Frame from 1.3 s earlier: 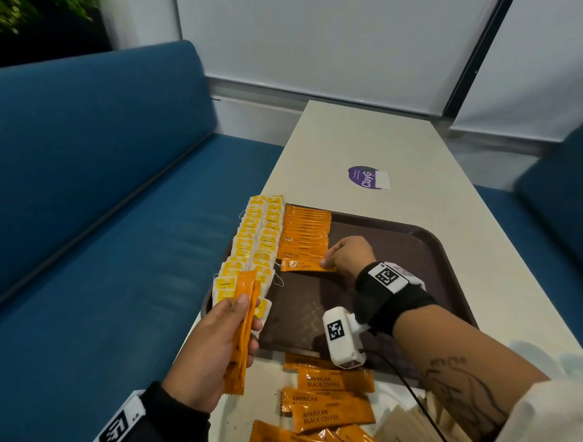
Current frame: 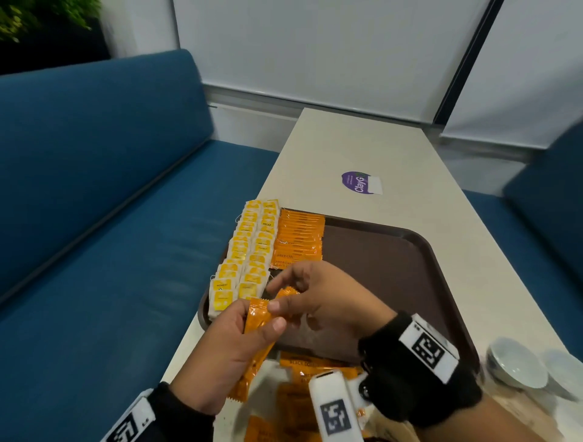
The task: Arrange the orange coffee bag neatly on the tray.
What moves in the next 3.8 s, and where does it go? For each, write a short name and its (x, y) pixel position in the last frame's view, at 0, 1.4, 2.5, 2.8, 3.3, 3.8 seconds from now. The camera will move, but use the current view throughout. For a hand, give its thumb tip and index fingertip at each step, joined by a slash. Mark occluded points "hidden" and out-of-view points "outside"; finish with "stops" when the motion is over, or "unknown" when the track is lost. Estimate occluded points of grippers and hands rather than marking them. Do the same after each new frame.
orange coffee sachet: (273, 314) (340, 349) (331, 298) (318, 273) (295, 272) (294, 271)
orange coffee sachet: hidden (310, 337) (305, 358) (290, 343) (294, 335) (292, 333)
orange coffee sachet: (252, 349) (290, 401) (271, 374) (259, 361) (265, 352) (265, 352)
left hand: (281, 316)/(278, 308) (323, 347)/(335, 341) (307, 356)/(305, 336) (293, 349)/(291, 331) (297, 344)/(296, 325) (294, 338)/(291, 321)
right hand: (266, 303)/(268, 290) (345, 299)/(348, 275) (351, 277)/(343, 266) (337, 267)/(336, 258) (313, 270)/(315, 265) (309, 270)/(314, 267)

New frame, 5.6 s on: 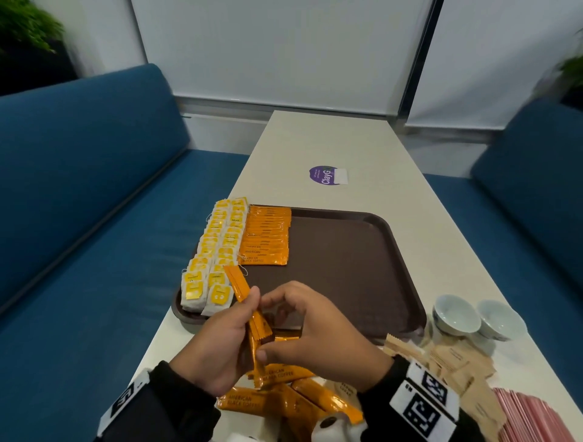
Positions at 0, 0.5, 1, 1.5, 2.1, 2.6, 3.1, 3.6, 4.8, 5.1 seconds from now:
orange coffee sachet: (248, 303) (274, 295) (257, 311) (253, 325) (265, 265) (262, 264) (264, 269) (253, 263) hidden hidden
orange coffee sachet: (255, 346) (249, 329) (216, 324) (215, 335) (195, 326) (194, 329) (204, 328) (236, 322) (261, 270) (259, 268)
left hand: (262, 283)/(284, 294) (278, 294)/(279, 302) (244, 291)/(244, 294) (261, 327)/(246, 321) (223, 289)/(222, 299) (208, 303)/(217, 300) (217, 298)/(222, 303) (251, 321)/(245, 321) (230, 314)/(237, 300) (231, 317)/(239, 304)
right hand: (249, 351)/(253, 301) (290, 310)/(281, 310) (283, 325)/(275, 306) (257, 320)/(252, 287) (279, 266)/(279, 260) (268, 262)/(276, 256) (275, 262)/(289, 251) (244, 297)/(248, 294) (278, 269)/(281, 269) (274, 264)/(281, 260)

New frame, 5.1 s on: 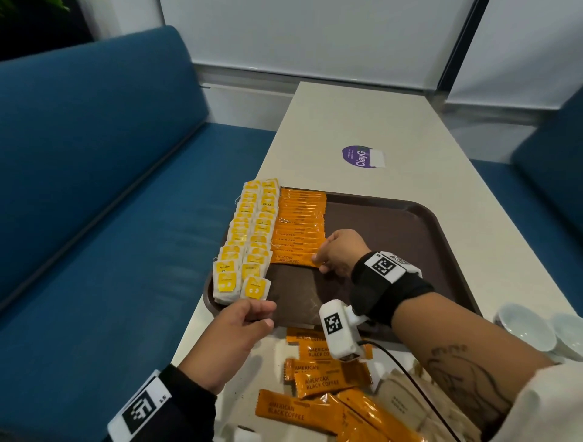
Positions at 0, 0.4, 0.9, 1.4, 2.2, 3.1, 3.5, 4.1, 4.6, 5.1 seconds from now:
bunch of orange coffee sachets: (335, 415) (335, 415) (357, 440) (342, 413) (281, 386) (251, 395) (249, 393) (263, 394) (289, 372) (314, 376)
small bunch of orange coffee sachets: (325, 365) (325, 365) (325, 365) (325, 365) (325, 365) (304, 374) (298, 367) (316, 350) (328, 353) (330, 364)
left hand: (270, 316)/(278, 301) (287, 336)/(296, 321) (330, 410)/(342, 376) (307, 404)/(299, 400) (295, 341)/(314, 357) (280, 349)/(271, 363) (278, 347)/(272, 348) (298, 340)/(296, 331) (300, 320)/(311, 317) (329, 321)/(347, 318)
right hand: (311, 256)/(318, 252) (365, 319)/(371, 314) outside/(369, 404) (362, 424)/(360, 411) (278, 401)/(282, 372) (324, 368)/(315, 345) (323, 365)/(312, 342) (292, 349)/(288, 346) (299, 342)/(294, 344) (314, 308)/(320, 316)

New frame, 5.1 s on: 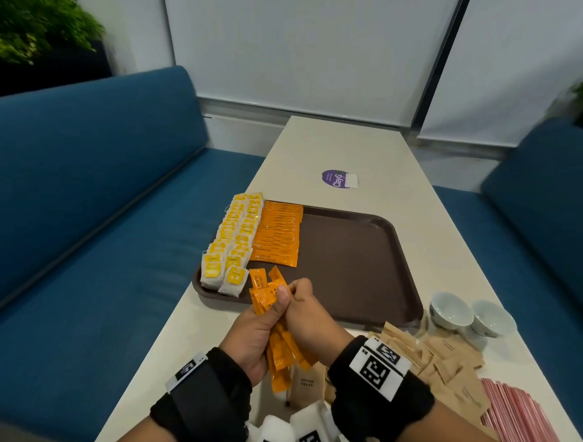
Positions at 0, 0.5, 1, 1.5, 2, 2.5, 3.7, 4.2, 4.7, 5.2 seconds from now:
bunch of orange coffee sachets: (273, 330) (281, 324) (234, 296) (218, 308) (225, 308) (226, 306) (227, 302) (224, 307) (227, 313) (229, 313)
small bunch of orange coffee sachets: (287, 324) (294, 314) hidden hidden hidden hidden hidden hidden hidden hidden
orange coffee sachet: hidden (293, 271) (303, 264) (276, 260) (273, 257) (265, 250) (265, 250) (265, 250) hidden hidden
orange coffee sachet: hidden hidden hidden hidden hidden (247, 295) (268, 280) (278, 266) (272, 262) (272, 262)
left hand: (287, 289)/(302, 289) (298, 288)/(308, 282) (247, 266)/(246, 259) (232, 278)/(238, 280) (238, 278)/(239, 273) (243, 277)/(245, 268) (246, 274)/(241, 266) (230, 266)/(241, 275) (232, 273)/(243, 280) (227, 272)/(240, 275)
right hand: (278, 282)/(283, 291) (301, 276)/(293, 259) (310, 266)/(312, 261) (286, 260)/(289, 255) (280, 255)/(297, 246) (257, 252)/(271, 251) (288, 279)/(282, 278) (291, 264)/(295, 259) (278, 260)/(289, 255) (274, 251)/(290, 242)

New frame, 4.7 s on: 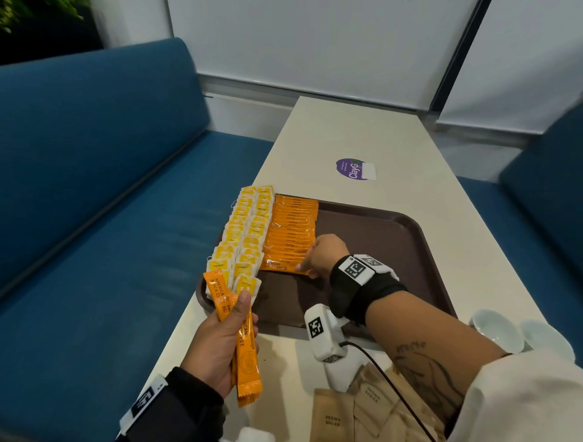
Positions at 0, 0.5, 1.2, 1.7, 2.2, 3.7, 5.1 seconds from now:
bunch of orange coffee sachets: (239, 337) (240, 336) (242, 336) (238, 337) (242, 336) (241, 334) (254, 326)
left hand: (244, 291)/(256, 294) (238, 289)/(251, 287) (244, 288)/(256, 299) (238, 285)/(253, 300) (244, 285)/(257, 299) (243, 286)/(255, 297) (256, 274)/(271, 279)
right hand: (293, 266)/(305, 260) (290, 258)/(308, 247) (301, 287)/(298, 285) (295, 269)/(297, 266) (295, 262)/(304, 258) (298, 286)/(303, 271) (256, 368)/(274, 335)

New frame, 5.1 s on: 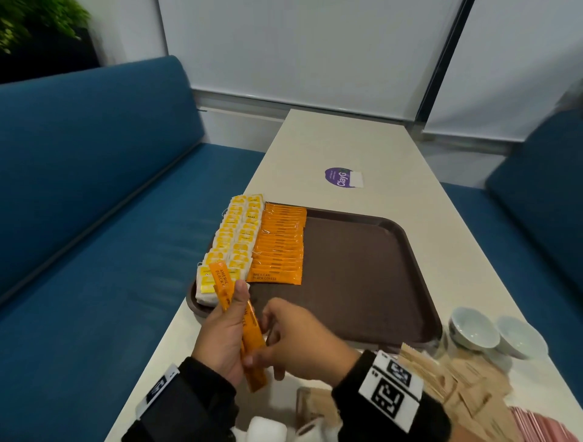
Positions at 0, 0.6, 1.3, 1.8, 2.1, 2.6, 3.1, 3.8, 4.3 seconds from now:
bunch of orange coffee sachets: (240, 325) (233, 329) (217, 325) (226, 316) (219, 311) (225, 319) (241, 310) (219, 304) (226, 305)
orange coffee sachet: (252, 348) (257, 304) (274, 282) (273, 284) (273, 283) (273, 283) (273, 283) (273, 283) hidden
orange coffee sachet: hidden hidden hidden (242, 334) (247, 323) (265, 300) (299, 302) (284, 291) (273, 288)
left hand: (242, 276)/(257, 281) (254, 295)/(254, 295) (230, 316)/(230, 292) (238, 309)/(240, 289) (237, 299)/(234, 276) (230, 286)/(243, 295) (282, 313)/(260, 301) (234, 302)/(238, 285) (238, 299)/(248, 292)
right hand: (241, 365)/(259, 334) (272, 320)/(276, 320) (286, 277)/(293, 276) (283, 278)/(298, 272) (270, 280)/(291, 281) (295, 299)/(287, 299) (329, 290)/(321, 286) (302, 286)/(304, 281) (288, 283)/(292, 279)

